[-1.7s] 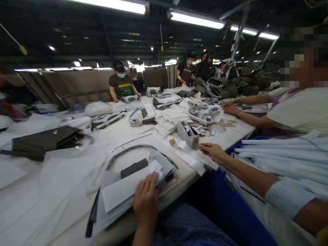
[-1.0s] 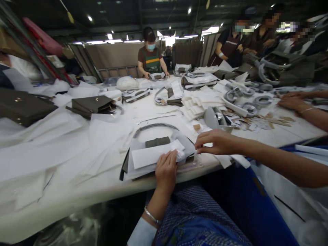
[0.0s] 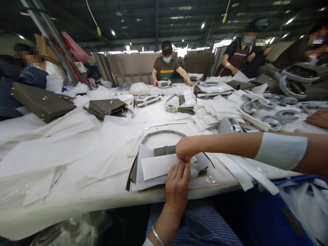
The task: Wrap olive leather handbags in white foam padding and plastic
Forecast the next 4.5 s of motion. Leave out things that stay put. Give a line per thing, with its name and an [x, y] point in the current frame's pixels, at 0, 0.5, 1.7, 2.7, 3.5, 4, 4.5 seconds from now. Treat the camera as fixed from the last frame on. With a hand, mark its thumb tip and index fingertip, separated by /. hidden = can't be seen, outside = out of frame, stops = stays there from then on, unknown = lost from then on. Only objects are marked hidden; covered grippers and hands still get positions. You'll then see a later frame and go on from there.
olive handbag wrapped in white foam: [167, 163] [167, 163] [167, 163] [167, 163] [170, 161] [164, 156] [164, 157]
piece of clear tape: [187, 163] [185, 161] [184, 154] [189, 161] [188, 158] [184, 150] [183, 148]
left hand: [186, 172]/[190, 162] [188, 173]/[193, 165] [189, 174]/[194, 165] [189, 174]/[194, 166] [153, 179]/[163, 166] [161, 179]/[163, 163] [160, 173]/[165, 160]
right hand: [188, 162]/[185, 162] [186, 163]/[183, 156] [180, 146]/[176, 148] [181, 153]/[177, 150] [194, 178]/[184, 174] [182, 181]/[177, 173] [211, 154]/[203, 150]

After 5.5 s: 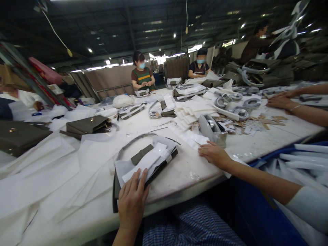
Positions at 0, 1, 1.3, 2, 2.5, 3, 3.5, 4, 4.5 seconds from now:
olive handbag wrapped in white foam: [146, 164] [142, 161] [138, 155] [151, 139] [163, 165] [167, 166] stops
narrow translucent white wrapping strip: [204, 145] hidden hidden hidden [147, 154] [147, 160] [144, 161] [149, 171] [151, 177]
left hand: [145, 183]/[146, 168] [142, 183]/[140, 172] [131, 188]/[125, 176] [139, 171]/[140, 157] [159, 187]/[165, 177] [162, 188]/[167, 181] [157, 193]/[165, 177] [161, 193]/[165, 178] [157, 196]/[153, 183]
right hand: [200, 154]/[198, 155] [163, 165]/[160, 162] [162, 171]/[156, 158] [149, 175]/[145, 165] [160, 146]/[159, 147] [144, 155]/[149, 154] [140, 156]/[141, 154] [153, 176]/[153, 180] [165, 198]/[153, 193]

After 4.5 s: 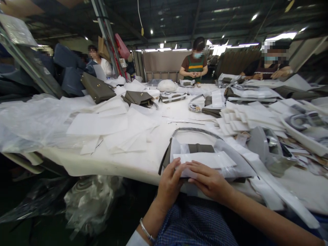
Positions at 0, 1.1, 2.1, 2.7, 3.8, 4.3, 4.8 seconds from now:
narrow translucent white wrapping strip: [186, 159] [187, 170] [187, 161] [186, 158] [193, 194] [194, 196] [187, 165]
left hand: [184, 176]/[185, 164] [183, 174]/[189, 165] [187, 178]/[191, 164] [185, 177]/[191, 165] [185, 173]/[191, 163] [183, 172]/[191, 165] [182, 170]/[185, 167]
right hand: [193, 182]/[183, 172] [196, 175]/[189, 163] [197, 185]/[190, 182] [199, 192]/[191, 188] [196, 194]/[188, 192] [200, 198]/[190, 197] [189, 160]/[187, 161]

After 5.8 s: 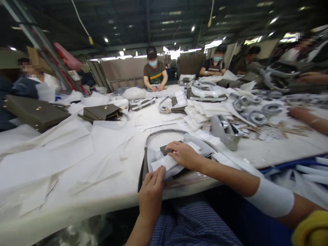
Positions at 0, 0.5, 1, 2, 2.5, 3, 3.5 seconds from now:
piece of clear tape: hidden hidden hidden [201, 164] [162, 167] [161, 166] [158, 156]
right hand: [173, 152]/[169, 150] [227, 125]/[232, 129] unknown

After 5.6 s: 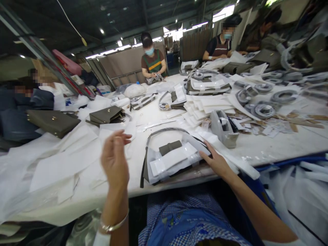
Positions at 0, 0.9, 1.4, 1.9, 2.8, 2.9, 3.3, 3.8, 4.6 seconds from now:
olive handbag wrapped in white foam: [173, 156] [155, 150] [154, 150] [150, 153] [157, 162] stops
brown and white hang tag on string: hidden hidden hidden hidden [197, 126] [196, 127] [197, 141] [204, 145] [214, 147]
left hand: [132, 144]/[129, 139] [138, 163]/[128, 153] [121, 164]/[121, 154] [123, 174]/[122, 159] [199, 132]/[193, 125] [202, 133]/[194, 126] [197, 135]/[198, 134] [206, 133]/[208, 128] [189, 116]/[190, 114]
right hand: [201, 151]/[203, 142] [203, 126]/[202, 123] [200, 119]/[203, 115] [199, 121]/[201, 118] [202, 123]/[196, 121] [203, 125]/[197, 122] [219, 126]/[206, 123] [208, 144]/[205, 133] [223, 150]/[213, 149]

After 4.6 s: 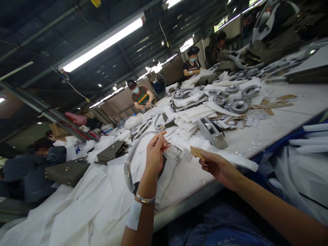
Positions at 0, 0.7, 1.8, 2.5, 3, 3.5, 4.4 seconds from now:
brown and white hang tag on string: [193, 152] [176, 158] [176, 171] [171, 164] [171, 166] [179, 168] [160, 174]
left hand: [164, 135]/[166, 132] [165, 140]/[169, 135] [166, 143]/[170, 139] [162, 147]/[168, 142] [159, 148]/[164, 143] [160, 150]/[160, 139] [132, 175]/[135, 166]
right hand: [201, 153]/[197, 154] [190, 152]/[186, 145] [177, 166]/[169, 169] [179, 161]/[173, 158] [174, 173]/[169, 162] [181, 171]/[174, 156] [156, 171]/[157, 174]

